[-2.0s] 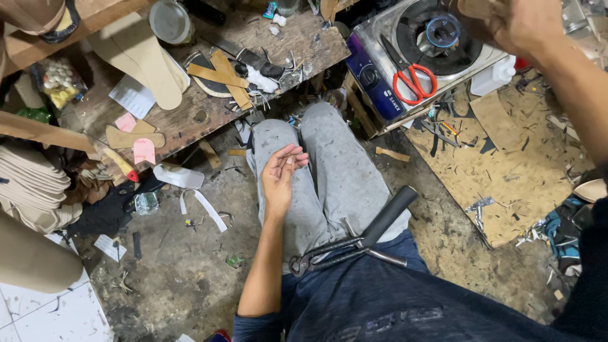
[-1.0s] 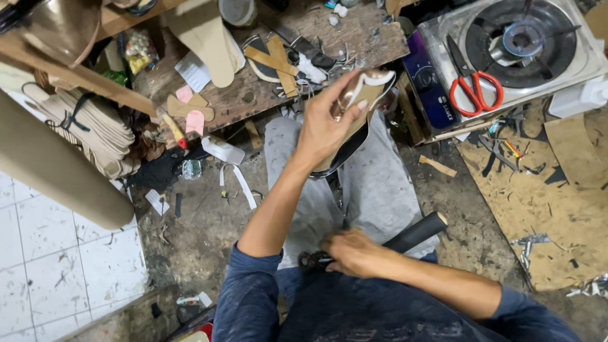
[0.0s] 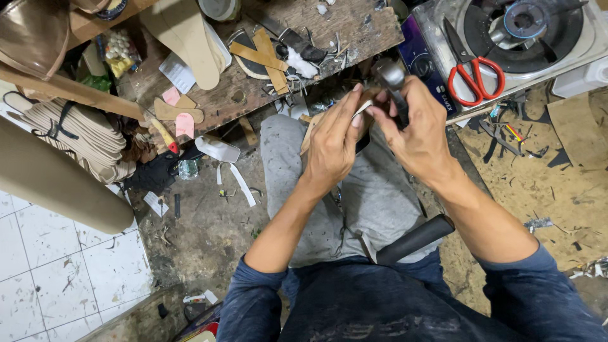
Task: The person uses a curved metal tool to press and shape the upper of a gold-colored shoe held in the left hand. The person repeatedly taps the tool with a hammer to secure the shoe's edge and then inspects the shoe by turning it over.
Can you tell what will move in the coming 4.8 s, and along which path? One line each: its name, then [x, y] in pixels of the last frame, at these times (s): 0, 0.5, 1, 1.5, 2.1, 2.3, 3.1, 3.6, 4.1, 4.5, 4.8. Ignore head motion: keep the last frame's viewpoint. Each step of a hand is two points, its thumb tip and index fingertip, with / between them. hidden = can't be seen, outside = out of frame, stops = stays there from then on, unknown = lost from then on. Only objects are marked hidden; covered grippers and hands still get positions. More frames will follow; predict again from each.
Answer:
gold shoe on a last: [359, 119] [354, 121] [357, 124] [354, 120] [353, 118] [352, 120] [347, 120] [349, 121] [349, 123] stops
black metal lasting pincers: [396, 93] [401, 138] [414, 131] [387, 134] [387, 117] [381, 113] [367, 108] [369, 108] [372, 107] [371, 115] [377, 110]
left hand: [357, 117]/[356, 88] [356, 123]/[355, 92] [363, 128]/[361, 97] [362, 130]/[368, 88] [364, 118]/[368, 79] [363, 120]/[367, 79] [341, 107]/[347, 82] [345, 104]/[352, 84] [346, 99]/[355, 81] [349, 105]/[358, 85] [351, 104]/[360, 84]
right hand: [373, 110]/[393, 99] [400, 156]/[399, 154] [407, 141]/[398, 149] [378, 138]/[375, 146] [379, 132]/[392, 132] [385, 133]/[402, 124] [392, 130]/[391, 120] [393, 129]/[395, 121] [394, 129]/[395, 119] [377, 130]/[394, 121] [386, 131]/[397, 118]

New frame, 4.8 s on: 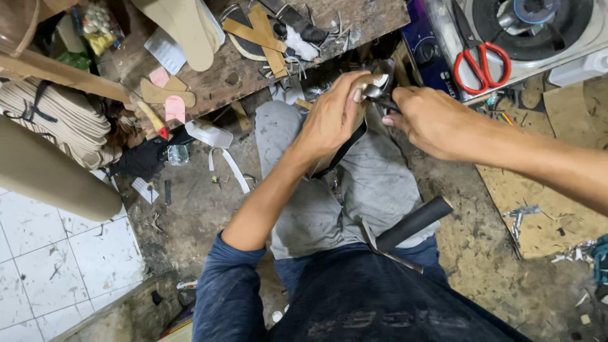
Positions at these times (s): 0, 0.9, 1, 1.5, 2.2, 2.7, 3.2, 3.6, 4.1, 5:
gold shoe on a last: [355, 114] [356, 122] [356, 123] [348, 132] [336, 153] [341, 150] [343, 157] [344, 162] stops
black metal lasting pincers: [385, 98] [386, 108] [389, 108] [363, 230] [352, 238] stops
black-handled hammer with curved metal head: [404, 230] [404, 230] [404, 230] [404, 230] [501, 212] [531, 190] [388, 152] [375, 134] [368, 149] [368, 145]
left hand: [357, 90]/[367, 69] [360, 96]/[370, 77] [362, 96]/[372, 77] [357, 98]/[368, 69] [337, 127]/[340, 100] [349, 125]/[350, 101] [345, 130]/[345, 101] [351, 131]/[348, 99] [302, 98]/[355, 97] [298, 99]/[352, 98]
right hand: [392, 120]/[404, 107] [386, 123]/[404, 122] [386, 125]/[401, 126] [367, 246]/[363, 228] [464, 199]/[475, 186] [437, 168]/[468, 135] [365, 157]/[365, 150] [370, 151]/[368, 142] [367, 166]/[379, 153] [371, 161]/[374, 148]

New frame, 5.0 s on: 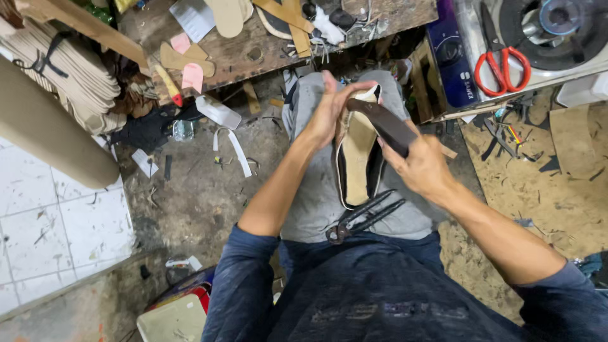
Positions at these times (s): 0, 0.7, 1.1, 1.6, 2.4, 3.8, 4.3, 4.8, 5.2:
gold shoe on a last: [358, 148] [360, 150] [359, 151] [359, 150] [377, 140] [556, 70] outside outside [462, 85]
black-handled hammer with curved metal head: [388, 128] [445, 120] [395, 129] [402, 152] [419, 228] stops
left hand: [323, 76]/[374, 83] [370, 119]/[371, 91] [335, 83]/[373, 92] [330, 78]/[373, 89] [368, 124]/[369, 86] [356, 143]/[361, 132] [318, 169]/[318, 165] [305, 171]/[306, 166] [353, 116]/[353, 90]
right hand: [387, 146]/[391, 134] [414, 125]/[412, 123] [380, 148]/[385, 134] [382, 159]/[386, 144] [415, 162]/[406, 141] [571, 80]/[560, 73] outside [605, 32]/outside [506, 90]/[466, 77]

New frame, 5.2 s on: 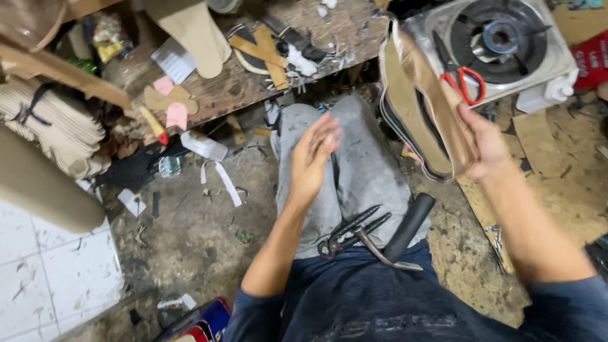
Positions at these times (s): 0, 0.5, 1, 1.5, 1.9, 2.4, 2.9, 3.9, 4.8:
gold shoe on a last: [426, 105] [334, 134] [318, 106] [319, 109] [315, 119] [321, 121] [314, 114] [326, 126] [331, 121]
black metal lasting pincers: [351, 233] [351, 233] [340, 220] [373, 130] [347, 85] [349, 86] [375, 116] [375, 129] [360, 113]
left hand: [331, 140]/[329, 117] [323, 115]/[310, 81] [318, 99]/[295, 67] [309, 96]/[292, 71] [310, 108]/[301, 80] [313, 106]/[307, 81] [321, 113]/[306, 86] [334, 131]/[325, 94] [338, 121]/[332, 87]
right hand: [463, 106]/[428, 96] [361, 205]/[354, 203] [342, 224]/[345, 214] [355, 143]/[373, 135] [319, 110]/[344, 93] [331, 104]/[348, 99] [362, 129]/[374, 121] [363, 137]/[378, 152] [370, 141]/[383, 120]

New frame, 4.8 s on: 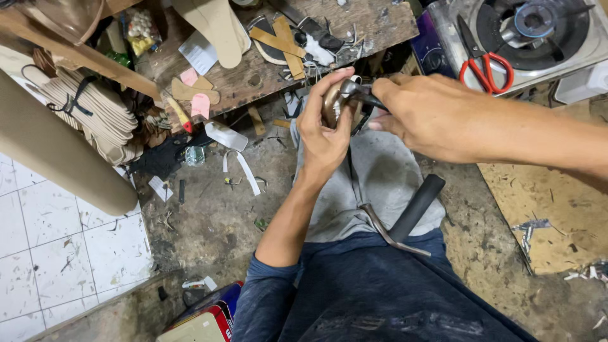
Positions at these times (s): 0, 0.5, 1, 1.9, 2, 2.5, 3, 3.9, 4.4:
gold shoe on a last: [342, 106] [336, 104] [334, 111] [332, 116] [333, 115] [334, 113] [334, 118] [334, 118] [326, 118]
black metal lasting pincers: [369, 97] [355, 95] [353, 108] [351, 105] [352, 104] [349, 103] [376, 86] [370, 133] [346, 124]
left hand: [349, 107]/[342, 72] [340, 104]/[333, 69] [325, 95]/[333, 62] [320, 107]/[298, 62] [317, 109]/[298, 60] [320, 98]/[303, 49] [320, 107]/[307, 55] [328, 117]/[310, 67] [319, 109]/[304, 58]
right hand: [379, 126]/[394, 104] [381, 115]/[384, 96] [376, 127]/[375, 112] [359, 129]/[375, 108] [359, 127]/[375, 109] [355, 122]/[365, 109] [350, 116]/[358, 92] [369, 155]/[357, 151] [353, 134]/[355, 107]

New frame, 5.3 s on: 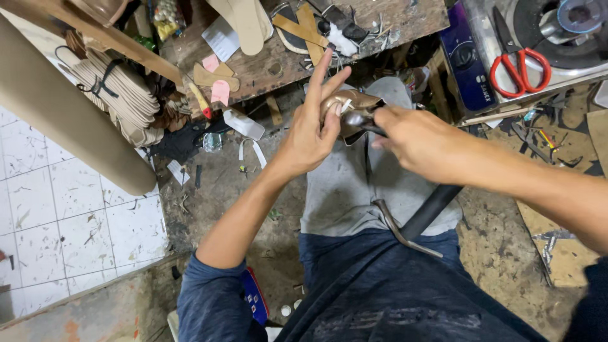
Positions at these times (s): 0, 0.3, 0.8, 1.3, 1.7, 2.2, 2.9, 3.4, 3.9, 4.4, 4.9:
black metal lasting pincers: [368, 123] [375, 85] [385, 127] [370, 121] [359, 126] [355, 135] [364, 96] [376, 152] [360, 137] [360, 135] [364, 141]
left hand: [331, 112]/[322, 55] [335, 114]/[325, 54] [329, 114]/[318, 56] [336, 120]/[323, 64] [334, 117]/[327, 67] [335, 115]/[327, 73] [340, 122]/[328, 68] [336, 124]/[327, 72] [333, 117]/[324, 74] [333, 123]/[329, 83] [335, 123]/[332, 91]
right hand: [383, 143]/[387, 130] [354, 112]/[366, 92] [372, 139]/[376, 138] [381, 149]/[387, 129] [379, 143]/[377, 126] [365, 145]/[368, 130] [348, 119]/[356, 98] [375, 170]/[361, 165] [354, 151]/[366, 133] [359, 154]/[369, 141] [359, 156]/[365, 156]

